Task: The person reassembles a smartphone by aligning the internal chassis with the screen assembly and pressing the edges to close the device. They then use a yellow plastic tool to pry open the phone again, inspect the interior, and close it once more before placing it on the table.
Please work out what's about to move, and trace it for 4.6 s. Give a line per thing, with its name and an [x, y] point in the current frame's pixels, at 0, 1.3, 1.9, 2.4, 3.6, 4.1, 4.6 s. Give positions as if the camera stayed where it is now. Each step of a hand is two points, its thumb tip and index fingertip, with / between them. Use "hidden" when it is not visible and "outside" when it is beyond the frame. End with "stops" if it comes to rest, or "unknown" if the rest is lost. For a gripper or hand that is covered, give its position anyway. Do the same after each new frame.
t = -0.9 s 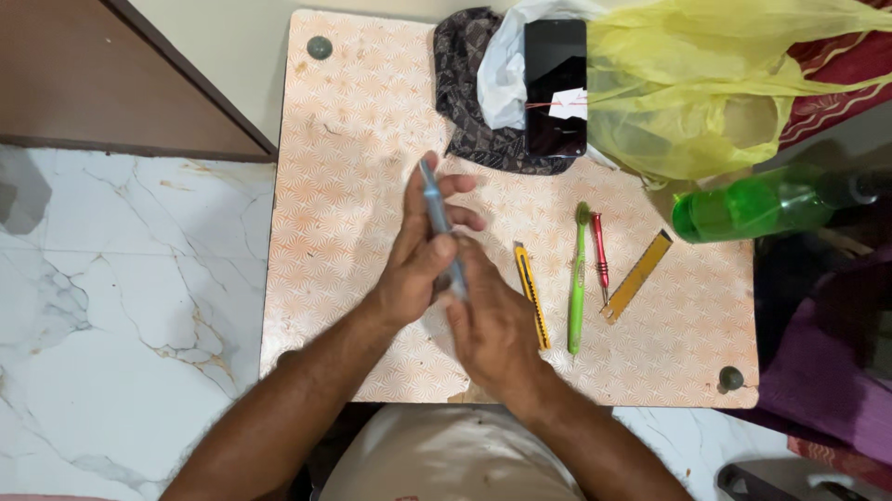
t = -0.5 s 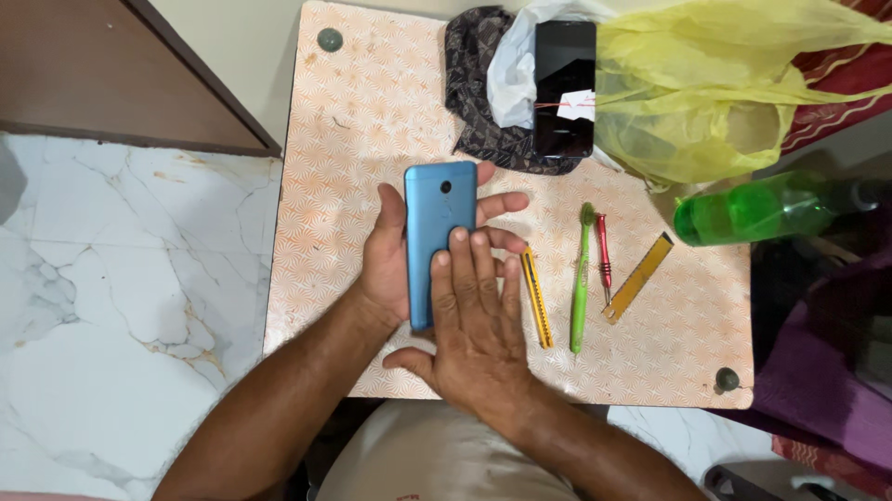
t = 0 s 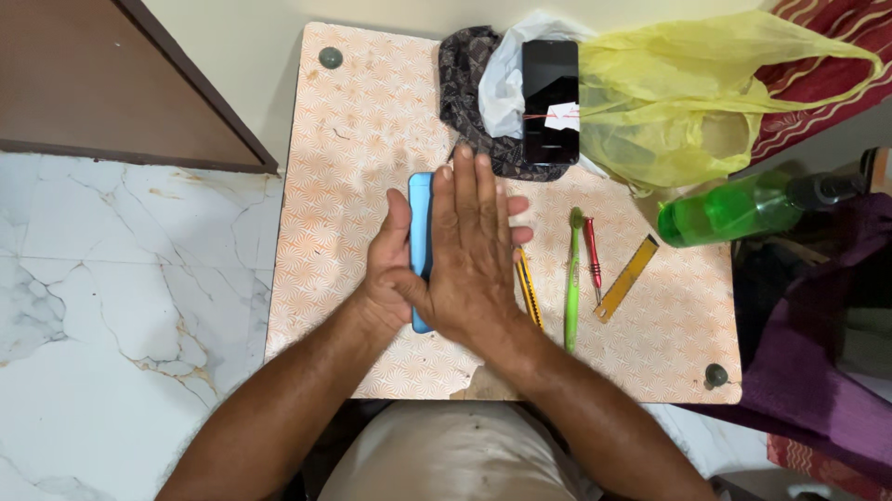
blue and white smartphone: [426, 252] [419, 244] [413, 243] [452, 230] [454, 266] stops
left hand: [385, 191]/[487, 172] [357, 172]/[463, 195] [355, 172]/[447, 205] [413, 192]/[437, 176] [431, 199]/[442, 215] [440, 245]/[453, 207] [441, 245]/[452, 209]
right hand: [380, 285]/[446, 176] [423, 331]/[444, 303] [436, 321]/[461, 296] [483, 276]/[458, 280] [481, 289]/[444, 280] [486, 286]/[446, 277] [498, 287]/[445, 276]

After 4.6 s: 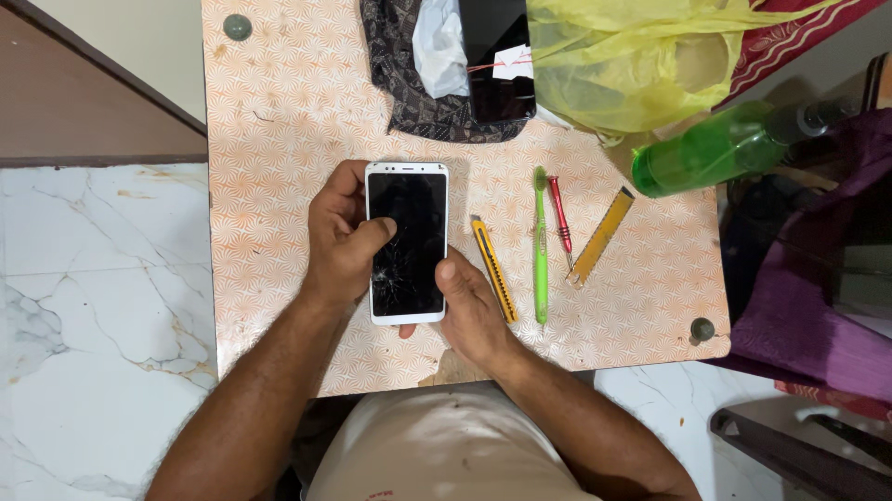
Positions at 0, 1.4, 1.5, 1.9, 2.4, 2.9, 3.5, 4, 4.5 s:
blue and white smartphone: [407, 242] [407, 252] [407, 253] [409, 253] [412, 252] [434, 246] stops
yellow utility knife: [493, 269] [493, 269] [493, 269] [493, 269] [513, 238] [529, 261] [537, 251] stops
green toothbrush: [539, 245] [539, 245] [539, 230] [532, 228] [524, 245] [531, 220] [544, 222] stops
red precision screwdriver: [563, 224] [562, 226] [549, 227] [543, 229] [533, 240] [544, 226] [572, 217] stops
left hand: [386, 226]/[392, 185] [385, 202]/[385, 171] [385, 204]/[385, 171] [387, 207]/[386, 171] [390, 210]/[386, 174] [394, 210]/[389, 182] [386, 295]/[339, 239] [402, 299]/[355, 241] [385, 257]/[371, 234]
right hand: [453, 264]/[401, 258] [535, 241]/[555, 206] [533, 237]/[548, 205] [524, 238]/[547, 201] [510, 249]/[536, 207] [522, 227]/[551, 204] [540, 238]/[554, 233] [541, 244]/[555, 241] [580, 238]/[596, 238]

